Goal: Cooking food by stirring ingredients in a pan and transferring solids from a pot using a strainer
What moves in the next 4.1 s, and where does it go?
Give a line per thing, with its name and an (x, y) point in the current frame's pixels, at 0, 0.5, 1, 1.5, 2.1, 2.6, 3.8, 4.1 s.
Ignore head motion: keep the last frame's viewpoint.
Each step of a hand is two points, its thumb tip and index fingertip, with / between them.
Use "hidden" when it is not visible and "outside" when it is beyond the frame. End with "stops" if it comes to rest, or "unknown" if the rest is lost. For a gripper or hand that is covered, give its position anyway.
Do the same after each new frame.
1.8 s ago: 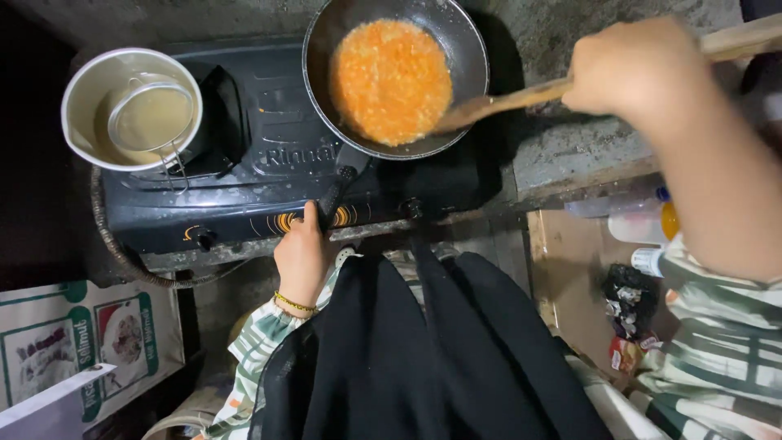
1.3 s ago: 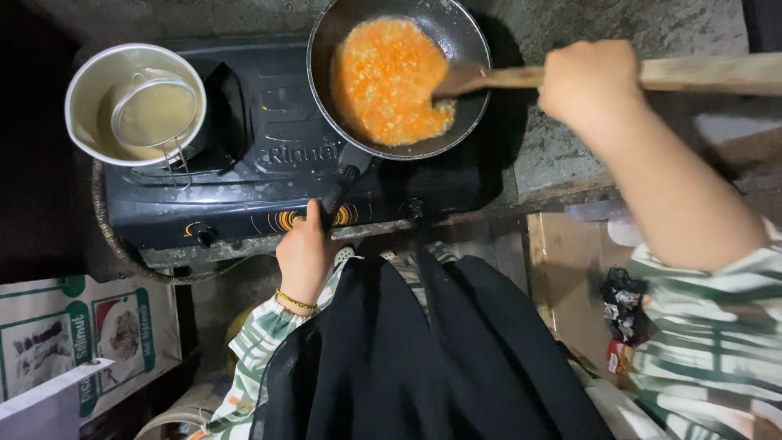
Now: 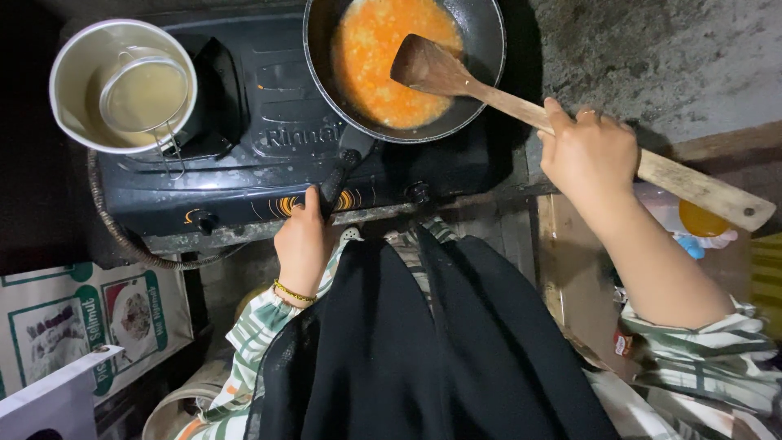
wooden spatula: (574, 132) (571, 134) (536, 140) (540, 141) (493, 155) (486, 166) stops
left hand: (331, 220)/(311, 194) (329, 220)/(311, 191) (331, 224)/(313, 193) (332, 224)/(312, 194) (345, 208)/(314, 182) (309, 120)/(305, 114) (222, 122)/(233, 113) (172, 138)/(199, 148)
right hand: (550, 136)/(550, 101) (547, 140)/(547, 107) (533, 152)/(534, 131) (539, 153)/(542, 133) (525, 191)/(528, 169) (510, 194)/(516, 167) (509, 201)/(516, 176) (506, 200)/(514, 176)

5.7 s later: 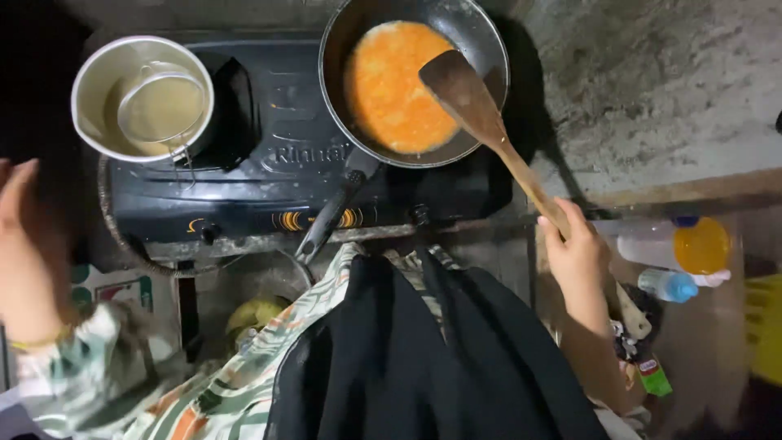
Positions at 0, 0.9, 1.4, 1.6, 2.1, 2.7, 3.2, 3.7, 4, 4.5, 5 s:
wooden spatula: (535, 193) (535, 146) (556, 163) (567, 172) (575, 175) (543, 183) (559, 197) (546, 181) (535, 164) (603, 135) (626, 118)
left hand: (56, 228)/(30, 166) (332, 243)/(311, 200) (305, 315)/(322, 262) (281, 437)/(315, 376) (242, 426)/(255, 410) (204, 316)/(199, 307) (341, 234)/(323, 196) (337, 237)/(324, 203) (331, 232)/(323, 195) (340, 228)/(327, 201) (342, 232)/(324, 202)
right hand: (540, 220)/(557, 201) (503, 143)/(510, 118) (515, 152)/(525, 133) (529, 162)/(533, 140) (537, 163)/(546, 151) (494, 175)/(496, 149) (505, 186)/(509, 171) (499, 172)/(498, 163) (493, 150)/(501, 126) (550, 136)/(568, 135) (562, 114)/(584, 111)

